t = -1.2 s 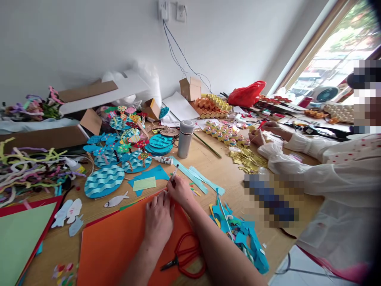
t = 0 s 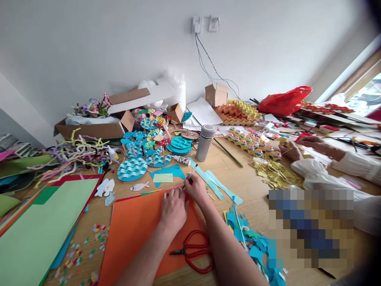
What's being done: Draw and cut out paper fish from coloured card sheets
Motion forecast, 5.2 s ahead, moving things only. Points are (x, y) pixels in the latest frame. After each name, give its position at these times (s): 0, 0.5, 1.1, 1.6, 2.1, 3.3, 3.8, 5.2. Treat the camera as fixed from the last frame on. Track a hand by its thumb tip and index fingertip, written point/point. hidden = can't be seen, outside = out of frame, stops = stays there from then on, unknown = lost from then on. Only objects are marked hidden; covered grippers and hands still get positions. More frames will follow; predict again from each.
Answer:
thin pen with black tip: (190, 177) (191, 176) (191, 177) (192, 177) (193, 176) (197, 180) stops

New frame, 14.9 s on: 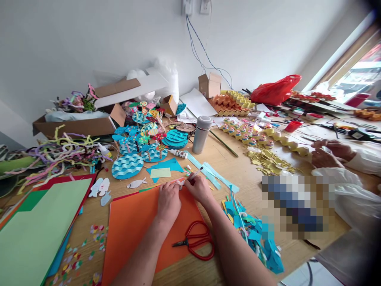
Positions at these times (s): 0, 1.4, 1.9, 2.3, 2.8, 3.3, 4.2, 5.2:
thin pen with black tip: (192, 178) (190, 180) (186, 182) (184, 184) (184, 184) (188, 181) (193, 179) (199, 174)
left hand: (175, 191)/(182, 187) (168, 193)/(180, 188) (166, 193)/(180, 183) (164, 193)/(175, 180) (165, 194)/(175, 181) (166, 191)/(175, 181) (173, 191)/(178, 182) (180, 193)/(184, 189)
right hand: (188, 181)/(191, 187) (187, 183)/(187, 188) (180, 188)/(177, 189) (178, 188)/(175, 187) (178, 188)/(176, 188) (182, 186)/(181, 190) (186, 184)/(187, 190) (189, 174)/(189, 179)

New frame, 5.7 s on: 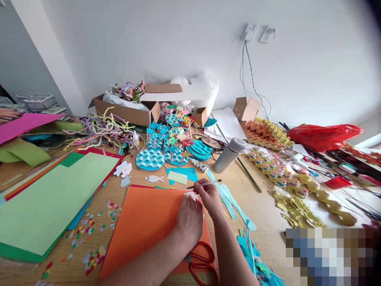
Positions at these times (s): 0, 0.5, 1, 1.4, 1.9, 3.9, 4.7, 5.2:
thin pen with black tip: (204, 185) (193, 185) stops
left hand: (198, 213)/(198, 200) (193, 212)/(197, 203) (192, 214)/(197, 211) stops

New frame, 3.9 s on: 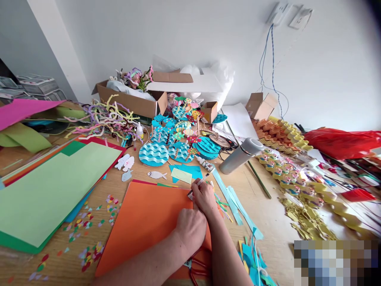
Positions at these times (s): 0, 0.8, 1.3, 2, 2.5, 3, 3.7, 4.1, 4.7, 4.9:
thin pen with black tip: (198, 185) (197, 186) (197, 186) (198, 186) (201, 184) (230, 181) (211, 189) (207, 189) (204, 184) (204, 185)
right hand: (195, 184)/(195, 192) (196, 186)/(196, 193) (195, 185)/(195, 193) (194, 184)/(194, 193) (196, 181)/(195, 190) (221, 172)/(216, 171) (213, 194)/(205, 187) (208, 195)/(202, 189) (200, 195)/(198, 188) (201, 195)/(197, 190)

